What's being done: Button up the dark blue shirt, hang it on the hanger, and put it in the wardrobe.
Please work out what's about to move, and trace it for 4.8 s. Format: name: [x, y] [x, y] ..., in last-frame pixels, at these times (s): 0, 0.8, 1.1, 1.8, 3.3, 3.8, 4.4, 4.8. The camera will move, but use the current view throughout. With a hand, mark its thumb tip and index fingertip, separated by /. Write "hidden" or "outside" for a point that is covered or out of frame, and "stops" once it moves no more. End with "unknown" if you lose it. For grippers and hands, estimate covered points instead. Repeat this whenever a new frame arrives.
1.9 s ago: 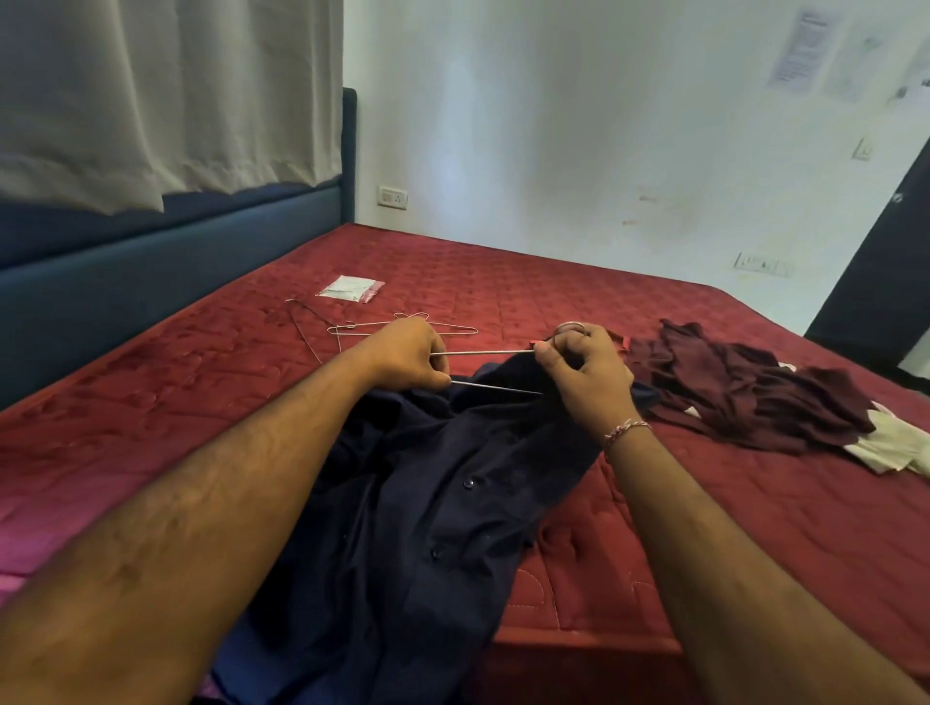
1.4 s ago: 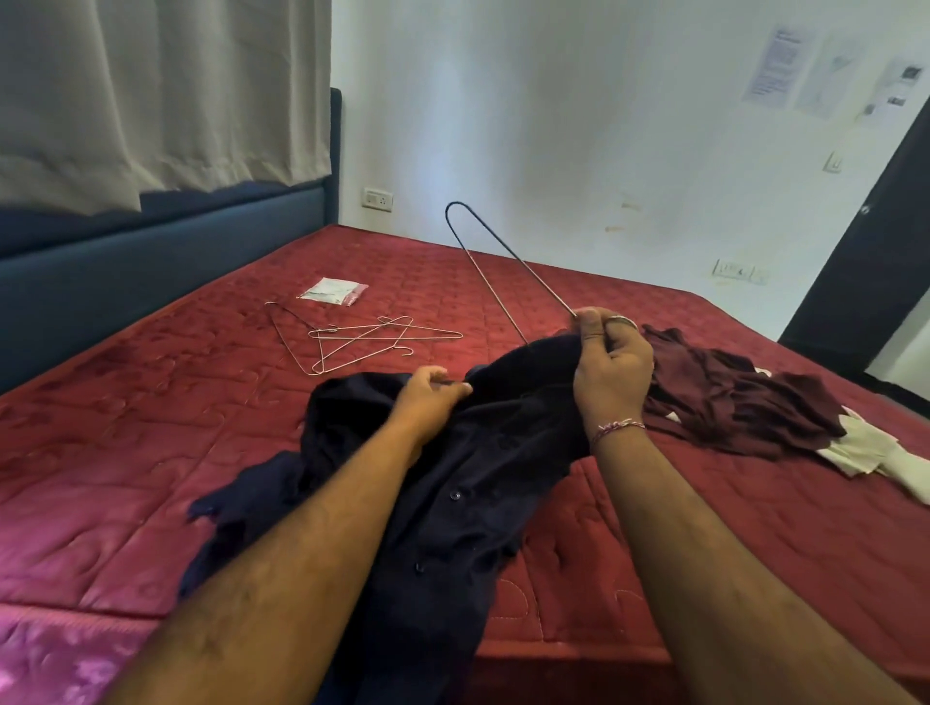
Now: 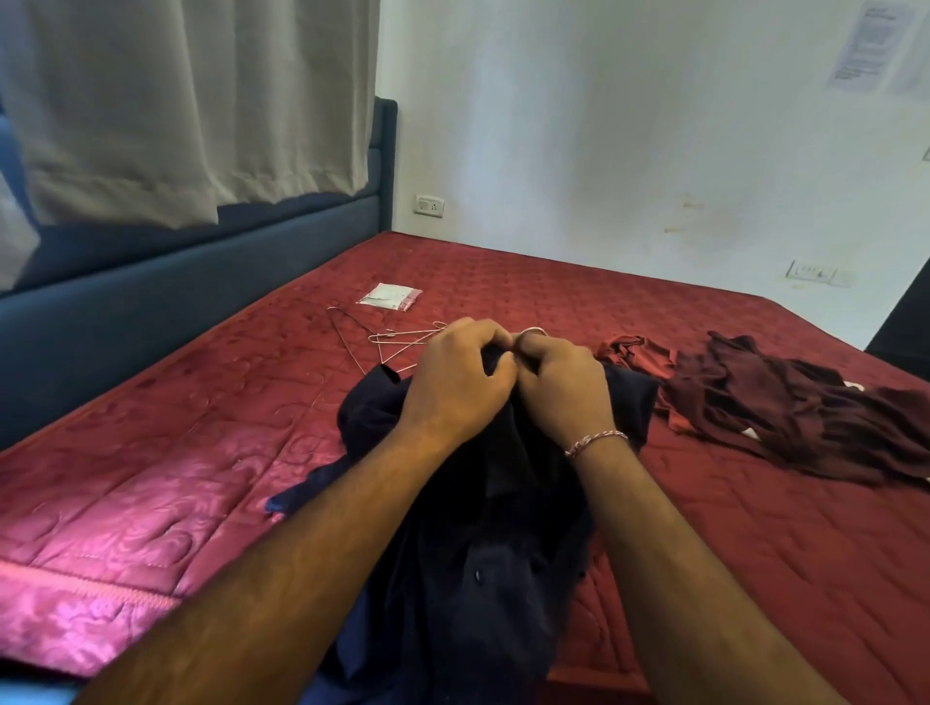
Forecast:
dark blue shirt: [472, 523] [450, 561] [459, 536] [450, 564] stops
wire hanger: [529, 333] [455, 431] stops
left hand: [503, 356]/[508, 347] [498, 532]/[489, 509] [445, 371]/[445, 383] [464, 444]/[470, 459] [467, 468]/[492, 444] [468, 473]/[470, 466] [470, 467]/[467, 459] [467, 475]/[468, 471]
right hand: [508, 355]/[505, 354] [544, 438]/[538, 443] [533, 398]/[534, 402] [485, 457]/[488, 445] [489, 473]/[490, 467] [480, 475]/[478, 468] [480, 476]/[473, 464] [477, 488]/[477, 477]

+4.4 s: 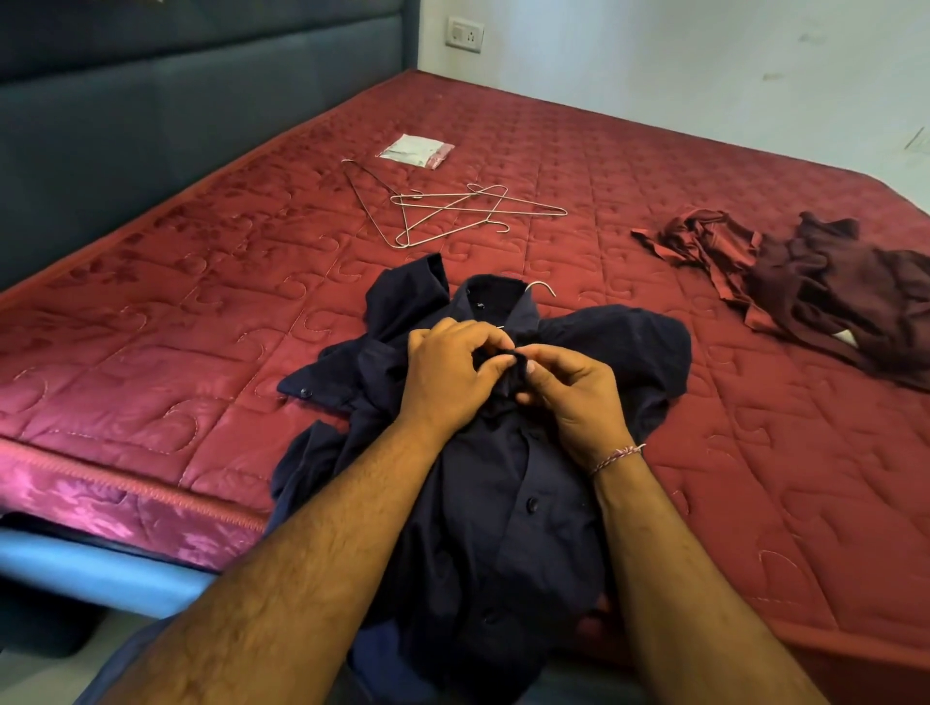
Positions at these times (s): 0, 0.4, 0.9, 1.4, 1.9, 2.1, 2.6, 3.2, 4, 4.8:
dark blue shirt: [487, 465] [484, 466] [486, 470] [486, 469] [484, 457] [493, 461] [699, 120] hidden hidden hidden
left hand: [513, 357]/[511, 347] [508, 366]/[510, 361] [519, 362]/[510, 366] [507, 353]/[506, 357] [503, 361]/[511, 359] [497, 336]/[493, 293] outside unknown
right hand: [524, 368]/[517, 354] [519, 380]/[520, 369] [520, 372]/[523, 372] [520, 371]/[519, 356] [535, 288]/[541, 269] [550, 290]/[542, 290] outside unknown

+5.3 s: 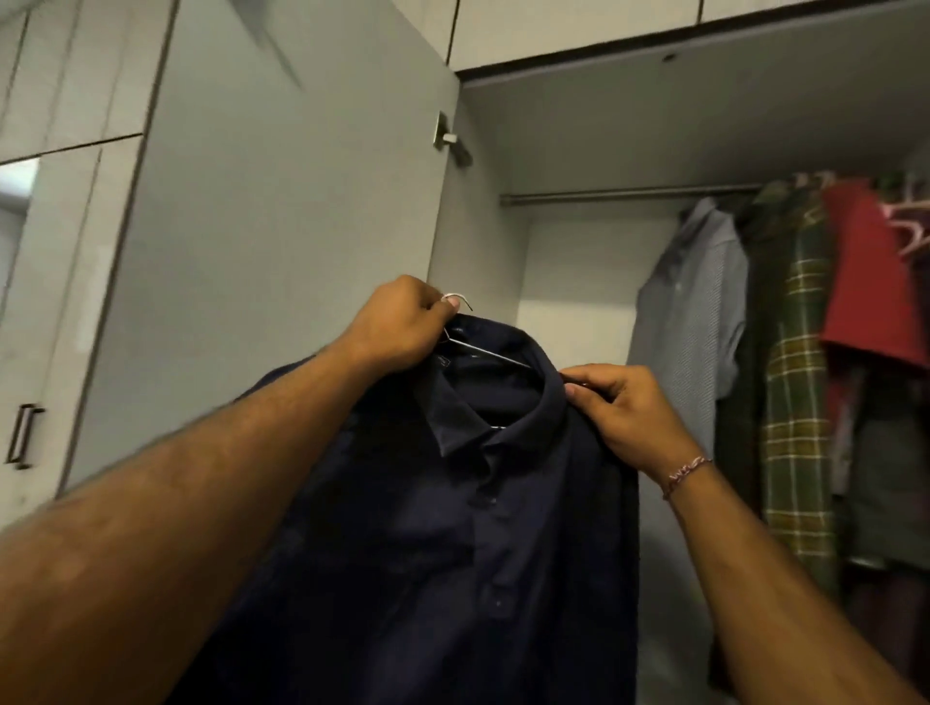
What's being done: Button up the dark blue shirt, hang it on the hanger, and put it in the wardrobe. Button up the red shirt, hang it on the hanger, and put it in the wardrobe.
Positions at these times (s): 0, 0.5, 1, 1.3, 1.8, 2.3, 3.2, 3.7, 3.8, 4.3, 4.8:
dark blue shirt: [443, 538] [607, 415] [637, 349] [644, 329] [648, 341] [653, 386] hidden hidden hidden hidden hidden
wire hanger: [468, 346] [613, 289] [640, 248] [651, 221] [663, 209] hidden hidden hidden hidden hidden hidden
left hand: [454, 297]/[429, 337] [565, 307]/[558, 294] [614, 307]/[612, 300] [633, 288]/[631, 282] [634, 293]/[632, 283] [523, 473]/[535, 423] unknown
right hand: [565, 387]/[546, 374] [683, 296]/[669, 294] [672, 259]/[676, 254] [678, 220]/[685, 215] [692, 231]/[696, 227] [558, 459]/[563, 418] unknown

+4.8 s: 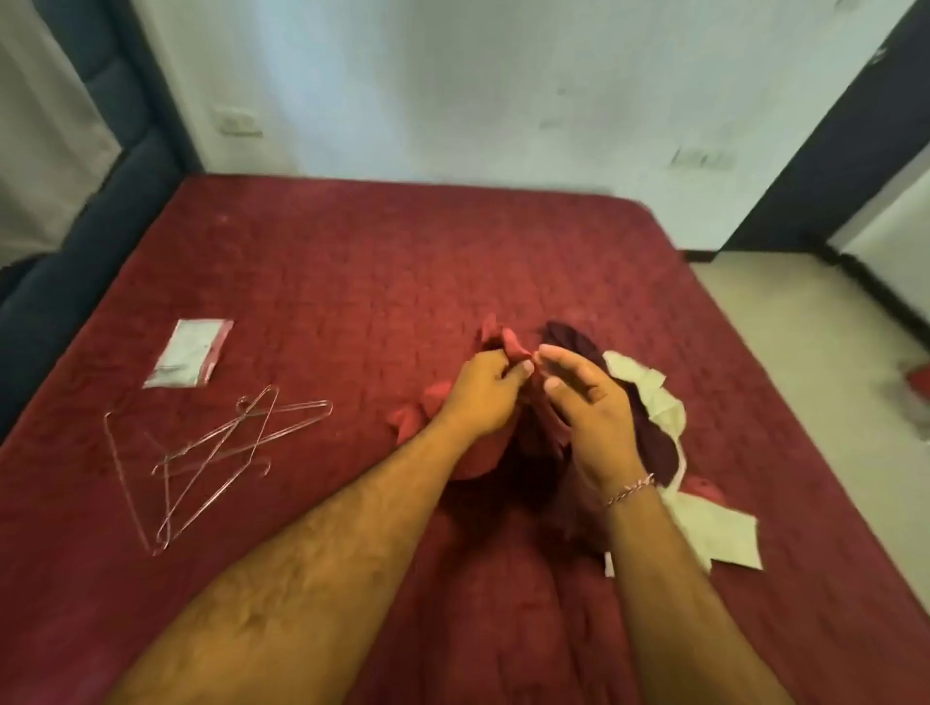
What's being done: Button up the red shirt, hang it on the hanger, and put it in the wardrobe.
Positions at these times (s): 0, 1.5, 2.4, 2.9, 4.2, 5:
red shirt: [501, 414] [176, 295] [308, 377] [234, 397] [229, 515] [214, 605]
left hand: [529, 373]/[523, 389] outside outside outside outside [266, 672]/[266, 680]
right hand: [544, 389]/[540, 357] outside [499, 161]/[533, 200] [472, 211]/[517, 253] [341, 331]/[365, 340] [283, 676]/[281, 686]

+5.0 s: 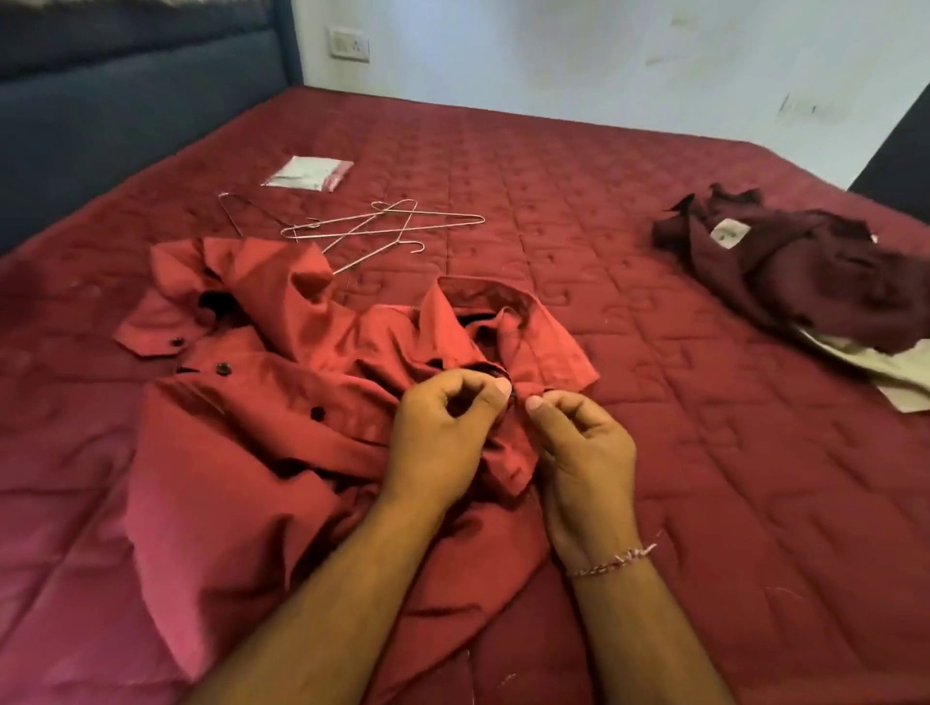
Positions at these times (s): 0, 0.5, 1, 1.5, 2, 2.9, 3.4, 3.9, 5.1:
red shirt: [341, 422] [340, 446] [334, 441] [333, 436] [332, 429] [333, 436] [336, 435] [335, 434] [367, 467]
left hand: [501, 392]/[503, 402] [502, 413]/[504, 430] [503, 425]/[501, 426] [496, 431]/[498, 436] [494, 434]/[498, 444] [500, 436]/[499, 442] [494, 443]/[493, 450] [498, 434]/[507, 454] [484, 386]/[452, 399]
right hand: [524, 411]/[534, 409] [521, 431]/[525, 424] [517, 434]/[520, 420] [511, 438]/[512, 417] [505, 436]/[507, 424] [512, 438]/[518, 433] [521, 449]/[500, 436] [504, 458]/[499, 437] [557, 402]/[564, 398]

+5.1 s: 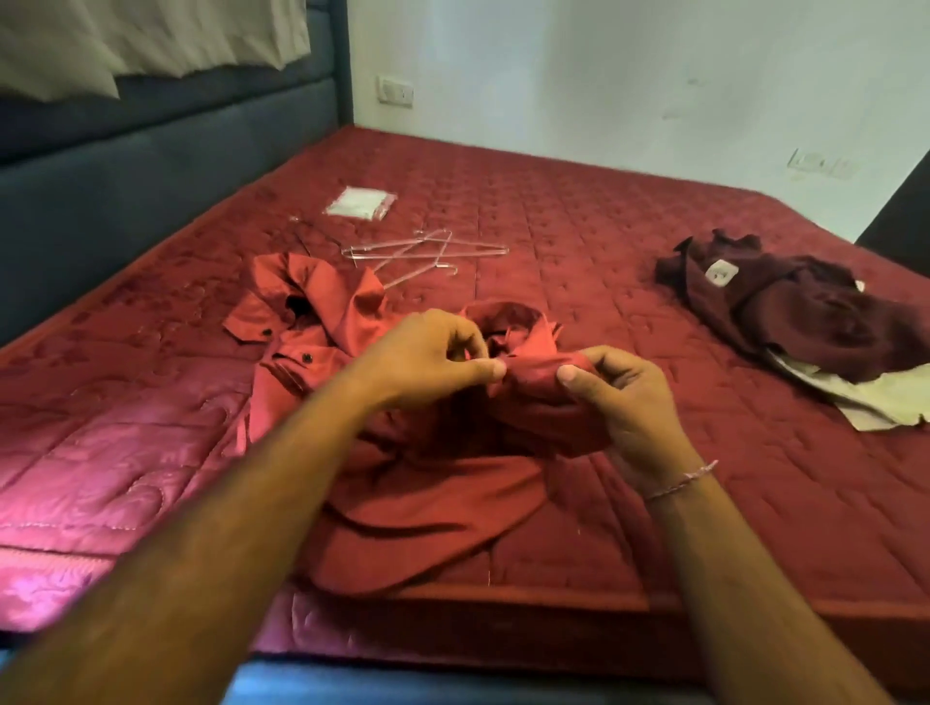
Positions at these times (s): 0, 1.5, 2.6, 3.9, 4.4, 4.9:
red shirt: [421, 414] [394, 381] [394, 386] [403, 400] [507, 337] [407, 382]
left hand: [505, 363]/[482, 374] [460, 426]/[461, 421] [446, 440]/[453, 449] [391, 333]/[379, 335] [527, 140]/[487, 154] [458, 407]/[456, 399]
right hand: [555, 376]/[560, 375] [474, 431]/[480, 419] [457, 442]/[455, 422] [574, 325]/[580, 334] [619, 151]/[627, 149] [522, 414]/[522, 418]

